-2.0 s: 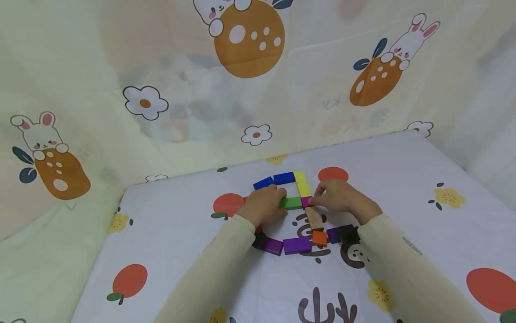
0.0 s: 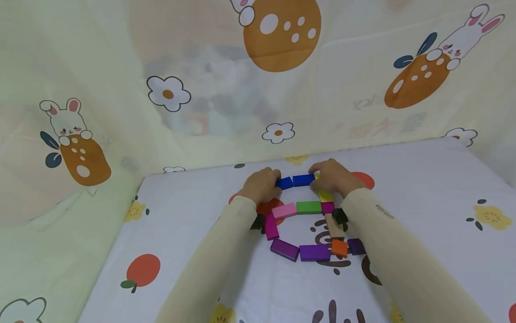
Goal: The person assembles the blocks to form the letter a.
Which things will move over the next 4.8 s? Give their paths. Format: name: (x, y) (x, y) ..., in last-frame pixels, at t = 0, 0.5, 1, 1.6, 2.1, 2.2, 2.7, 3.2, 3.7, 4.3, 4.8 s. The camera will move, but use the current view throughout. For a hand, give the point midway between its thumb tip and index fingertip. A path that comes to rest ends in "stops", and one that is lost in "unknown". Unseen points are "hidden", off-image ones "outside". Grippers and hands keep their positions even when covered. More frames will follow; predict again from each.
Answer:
left hand: (288, 185) (287, 184) (309, 203) (313, 208) (301, 207) (299, 208) (293, 211) (282, 213) (284, 215) (305, 208) (311, 207)
right hand: (317, 179) (317, 177) (325, 181) (330, 185) (333, 189) (331, 189) (317, 208) (322, 201) (341, 219) stops

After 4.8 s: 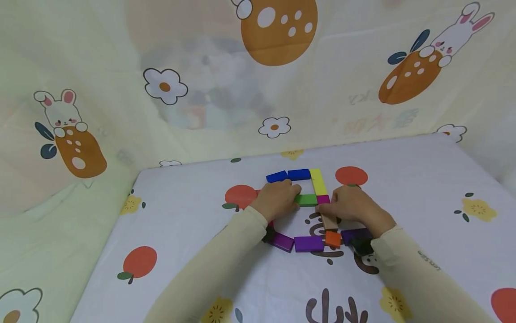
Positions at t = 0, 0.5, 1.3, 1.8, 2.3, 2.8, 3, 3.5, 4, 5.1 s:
left hand: (306, 201) (307, 202) (304, 242) (289, 238) (278, 223) (280, 220) (280, 219) (282, 219) (309, 243) (309, 243)
right hand: (332, 210) (335, 211) (345, 237) (356, 238) (355, 238) (348, 237) (343, 239) (342, 240) (351, 238) (343, 240)

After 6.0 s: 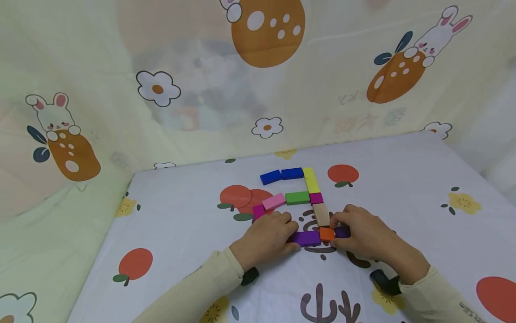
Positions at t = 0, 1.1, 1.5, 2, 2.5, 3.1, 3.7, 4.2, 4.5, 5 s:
left hand: (304, 238) (299, 240) (296, 241) (296, 240) (302, 241) (293, 218) (278, 204) stops
right hand: (336, 237) (348, 236) (348, 235) (347, 235) (339, 236) (338, 235) (337, 235) (338, 235) (338, 233) (333, 220)

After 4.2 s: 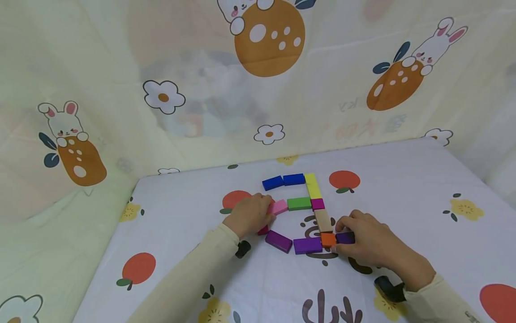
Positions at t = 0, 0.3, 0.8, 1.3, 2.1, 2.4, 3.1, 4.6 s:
left hand: (281, 209) (281, 210) (283, 210) (296, 207) (301, 205) (302, 207) (297, 245) (282, 210)
right hand: (339, 240) (339, 238) (334, 225) (332, 226) (330, 221) (330, 221) (332, 230) (320, 244)

